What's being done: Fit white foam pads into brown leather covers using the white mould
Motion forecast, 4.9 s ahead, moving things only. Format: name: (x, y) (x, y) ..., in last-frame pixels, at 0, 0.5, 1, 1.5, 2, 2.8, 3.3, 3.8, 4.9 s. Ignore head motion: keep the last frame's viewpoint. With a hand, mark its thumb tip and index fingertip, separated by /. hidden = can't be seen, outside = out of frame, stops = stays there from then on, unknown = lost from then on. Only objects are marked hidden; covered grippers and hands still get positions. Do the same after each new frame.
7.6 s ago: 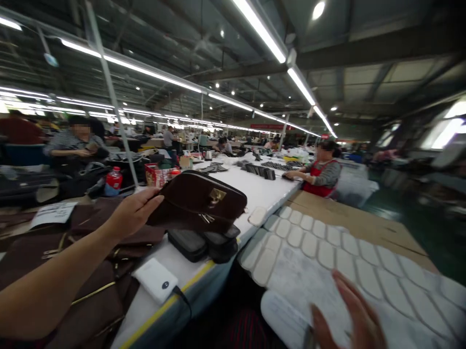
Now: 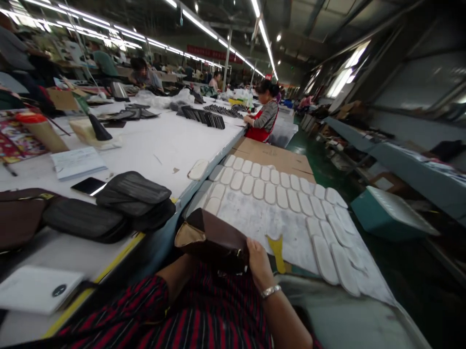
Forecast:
brown leather cover: (215, 240) (220, 234) (227, 240) (230, 240) (225, 234) (234, 238) stops
white hinged mould: hidden (222, 253) (225, 255) (225, 253) (220, 253) (231, 257) stops
right hand: (247, 240)/(246, 250) (256, 252)/(251, 260) (259, 247)/(259, 254) (247, 260)/(257, 258) (243, 251)/(245, 249) (252, 248)/(252, 255) (263, 273)/(266, 280) (259, 263)/(265, 265) (266, 272)/(266, 286)

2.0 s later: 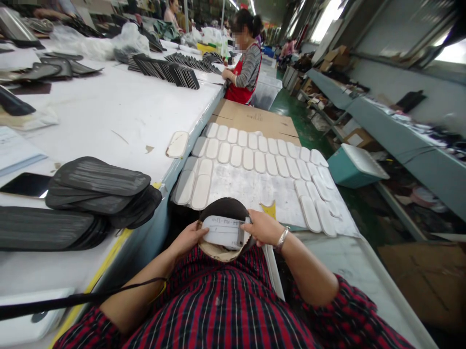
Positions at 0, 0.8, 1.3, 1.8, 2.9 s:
brown leather cover: (224, 213) (234, 214) stops
white hinged mould: (223, 232) (234, 233) stops
left hand: (211, 228)/(212, 224) (221, 215)/(220, 220) (208, 224)/(201, 232) (209, 224)/(200, 236) (204, 227)/(198, 234)
right hand: (247, 227)/(248, 224) (252, 220)/(252, 225) (265, 240)/(268, 244) (261, 233)/(266, 232) (269, 238)/(269, 249)

